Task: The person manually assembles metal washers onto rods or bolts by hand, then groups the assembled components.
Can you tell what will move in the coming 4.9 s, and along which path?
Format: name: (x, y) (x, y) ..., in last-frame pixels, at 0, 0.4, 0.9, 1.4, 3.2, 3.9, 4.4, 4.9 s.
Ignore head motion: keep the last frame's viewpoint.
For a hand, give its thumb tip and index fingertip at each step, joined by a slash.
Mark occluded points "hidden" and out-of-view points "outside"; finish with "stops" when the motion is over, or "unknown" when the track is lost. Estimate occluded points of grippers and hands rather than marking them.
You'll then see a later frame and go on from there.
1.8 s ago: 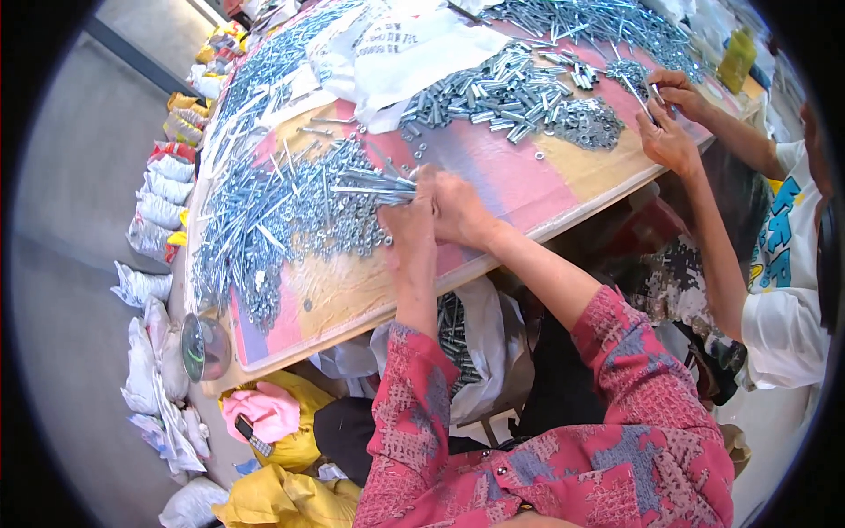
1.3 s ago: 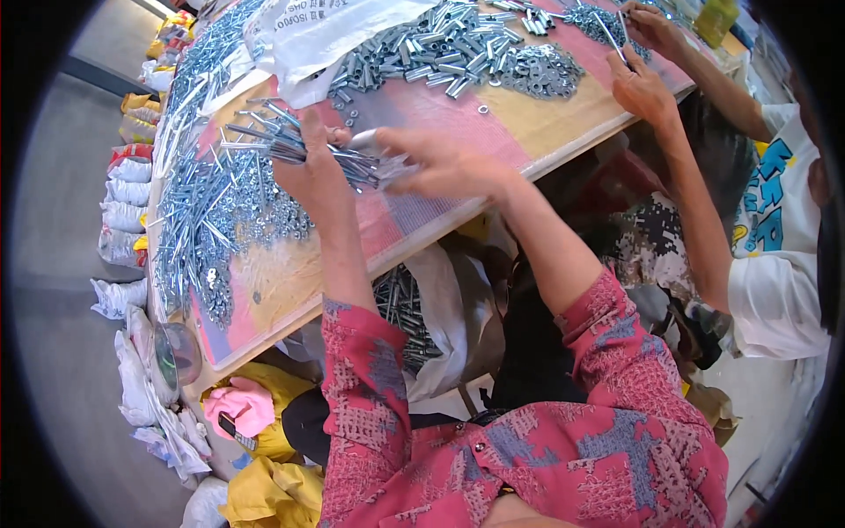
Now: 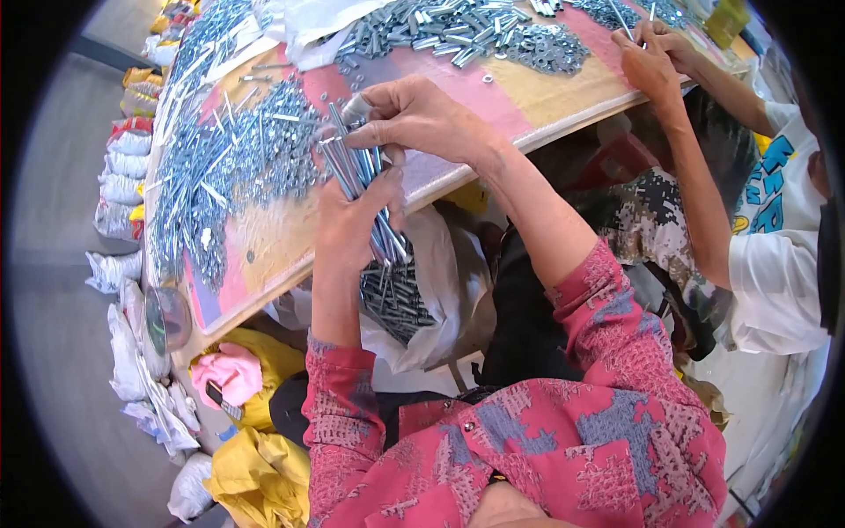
bundle of long steel bolts: (362, 185) (372, 326) (313, 322) (278, 287) (267, 310) (261, 313) (259, 299) (288, 309)
left hand: (395, 173)/(393, 169) (374, 310)/(390, 296) (326, 302)/(331, 284) (268, 262)/(279, 276) (253, 285)/(263, 276) (251, 296)/(257, 290) (236, 283)/(244, 262) (280, 284)/(280, 269)
right hand: (356, 138)/(346, 127) (379, 163)/(382, 160) (330, 365)/(321, 329) (297, 106)/(303, 99) (201, 236)/(231, 227) (226, 190)/(229, 180) (240, 280)/(247, 270) (270, 293)/(272, 290)

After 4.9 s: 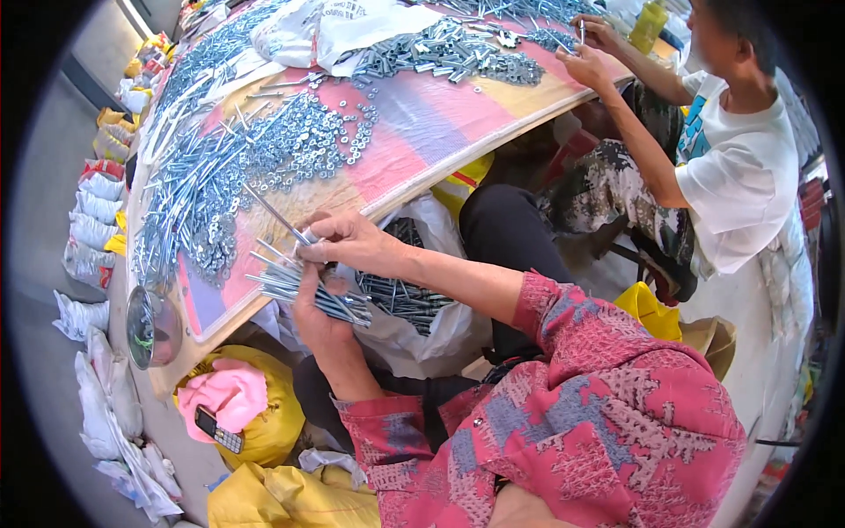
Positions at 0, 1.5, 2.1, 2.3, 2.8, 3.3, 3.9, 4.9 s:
bundle of long steel bolts: (314, 290) (355, 284) (357, 306) (356, 311) (334, 322) (312, 343) (321, 334) (321, 322)
long steel bolt: (283, 220) (365, 231) (367, 245) (364, 250) (328, 263) (284, 290) (297, 276) (302, 263)
short metal sleeve: hidden (394, 152) (381, 174) (371, 171) (327, 261) (307, 312) (318, 303) (321, 290)
flat metal washer: hidden hidden hidden hidden hidden hidden (263, 240) (272, 221)
left hand: (308, 262)/(307, 250) (376, 267)/(376, 268) (378, 287)/(382, 289) (376, 291)/(380, 292) (341, 301)/(349, 296) (307, 322)/(310, 311) (320, 308)/(324, 305) (323, 295)/(327, 295)
right hand: (310, 255)/(307, 258) (396, 131)/(398, 146) (371, 163)/(373, 159) (369, 158)/(370, 165) (322, 265)/(324, 259) (261, 238)/(264, 226) (264, 240)/(272, 246) (273, 213)/(285, 226)

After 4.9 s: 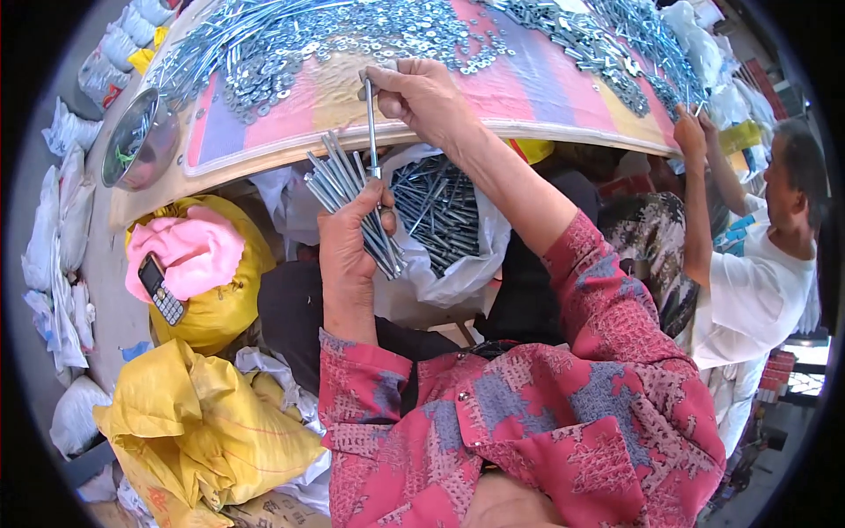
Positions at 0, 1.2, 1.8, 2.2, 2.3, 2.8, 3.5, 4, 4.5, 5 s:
bundle of long steel bolts: (355, 209) (381, 198) (402, 189) (406, 189) (393, 186) (360, 180) (382, 188) (372, 186) (366, 186) (361, 191)
long steel bolt: (371, 135) (400, 128) (437, 124) (443, 132) (426, 124) (375, 112) (404, 117) (385, 112) (380, 109) (352, 119)
short metal sleeve: (375, 174) (400, 169) (430, 163) (436, 164) (422, 157) (377, 143) (404, 149) (386, 146) (381, 145) (363, 148)
flat metal washer: (366, 75) (399, 162) (431, 157) (437, 158) (423, 152) (377, 138) (404, 143) (387, 139) (382, 140) (360, 140)
small hex nut: hidden hidden (462, 61) (457, 73) (428, 113) (376, 123) (402, 129) (385, 126) (380, 125) (357, 132)
left hand: (376, 180)/(376, 183) (400, 175)/(404, 175) (427, 172)/(430, 171) (434, 173)/(435, 171) (424, 167)/(425, 164) (386, 156)/(381, 151) (404, 161)/(401, 155) (387, 156)/(380, 150) (387, 157)/(379, 151) (362, 164)/(367, 153)
right hand: (372, 68)/(375, 88) (518, 70)/(518, 74) (477, 61)/(474, 72) (453, 82)/(459, 91) (432, 110)/(437, 115) (476, 100)/(409, 115) (426, 97)/(398, 106) (422, 114)/(394, 118) (389, 119)/(401, 123) (348, 226)/(340, 204)

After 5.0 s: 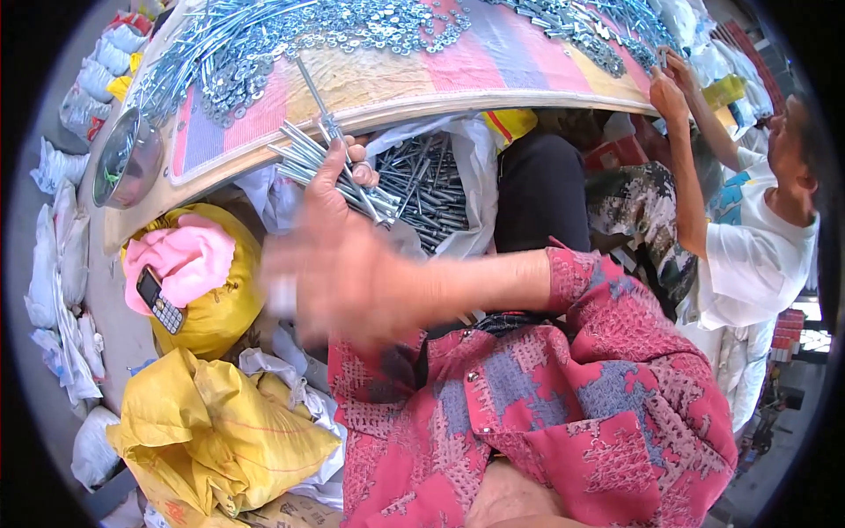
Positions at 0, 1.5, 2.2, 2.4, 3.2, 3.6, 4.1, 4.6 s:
bundle of long steel bolts: (338, 178) (342, 198) (376, 190) (383, 192) (377, 182) (380, 186) (348, 205) (323, 232)
long steel bolt: hidden hidden (397, 134) (410, 141) (397, 123) (408, 123) (374, 137) (324, 171)
short metal sleeve: hidden hidden hidden hidden (457, 2) (441, 63) (396, 59) (332, 194)
left hand: (335, 151)/(340, 141) (364, 176)/(368, 169) (399, 182)/(400, 176) (407, 186)/(402, 179) (398, 170)/(397, 166) (407, 168)/(409, 172) (377, 184)/(377, 186) (324, 201)/(331, 190)
right hand: (328, 213)/(317, 191) (394, 148)/(403, 154) (431, 44)/(429, 55) outside (462, 8)/(456, 11) (455, 49)/(439, 56) (393, 52)/(387, 64) (330, 202)/(333, 203)

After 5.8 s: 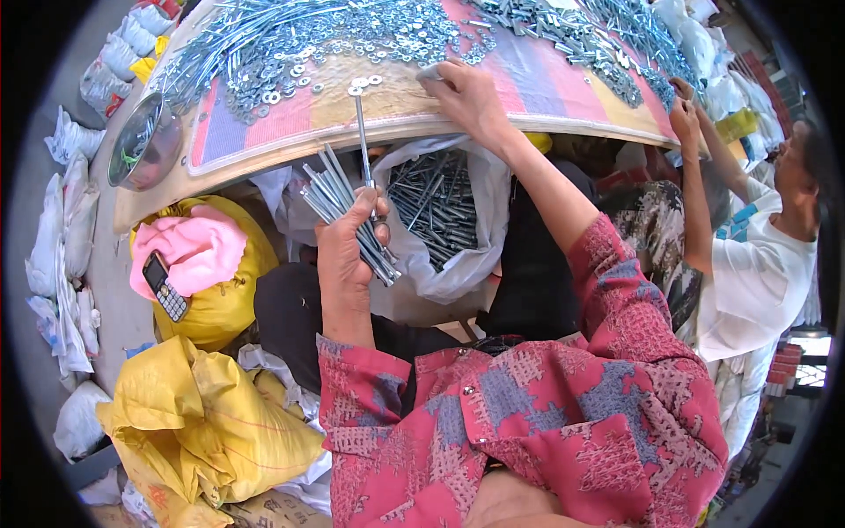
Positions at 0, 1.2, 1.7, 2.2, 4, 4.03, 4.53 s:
bundle of long steel bolts: (351, 219) (330, 205) (344, 200) (369, 190) (402, 184) (401, 185) (377, 191)
long steel bolt: (363, 148) (322, 141) (345, 133) (382, 127) (434, 124) (433, 125) (401, 126)
short metal sleeve: (370, 185) (334, 163) (355, 162) (386, 155) (429, 156) (428, 157) (400, 155)
small hex nut: hidden hidden hidden hidden (450, 63) (448, 66) (401, 128)
left hand: (371, 193)/(371, 192) (336, 172)/(340, 172) (357, 170)/(359, 171) (389, 163)/(389, 164) (430, 167)/(427, 166) (430, 167)/(427, 166) (407, 167)/(404, 164)
right hand: (422, 85)/(422, 76) (322, 71)/(320, 58) (346, 62)/(350, 60) (393, 61)/(398, 64) (456, 66)/(457, 72) (454, 68)/(452, 75) (401, 127)/(390, 137)

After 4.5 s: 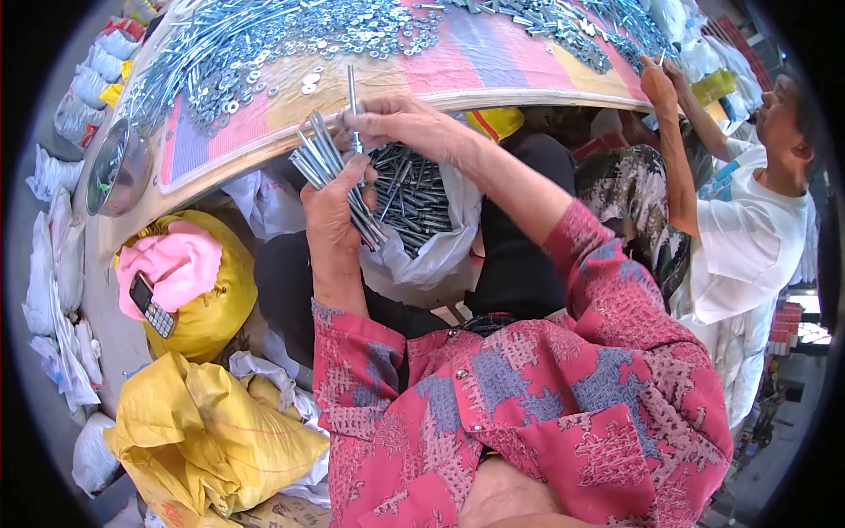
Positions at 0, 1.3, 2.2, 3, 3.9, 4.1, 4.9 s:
bundle of long steel bolts: (338, 183) (313, 186) (352, 205) (369, 191) (377, 187) (375, 191) (320, 223)
long steel bolt: (354, 116) (299, 119) hidden hidden hidden hidden hidden
long steel bolt: hidden hidden hidden (395, 130) (408, 124) (408, 126) (313, 142)
short metal sleeve: hidden hidden hidden hidden (435, 50) (433, 61) (322, 178)
left hand: (364, 156)/(362, 154) (327, 156)/(321, 154) (376, 189)/(376, 180) (393, 175)/(394, 172) (408, 169)/(403, 168) (404, 172)/(400, 175) (307, 186)/(328, 175)
right hand: (352, 118)/(346, 129) (340, 167)/(325, 163) (383, 166)/(388, 171) (410, 70)/(413, 83) (444, 35)/(436, 38) (442, 47)/(431, 50) (314, 171)/(319, 176)

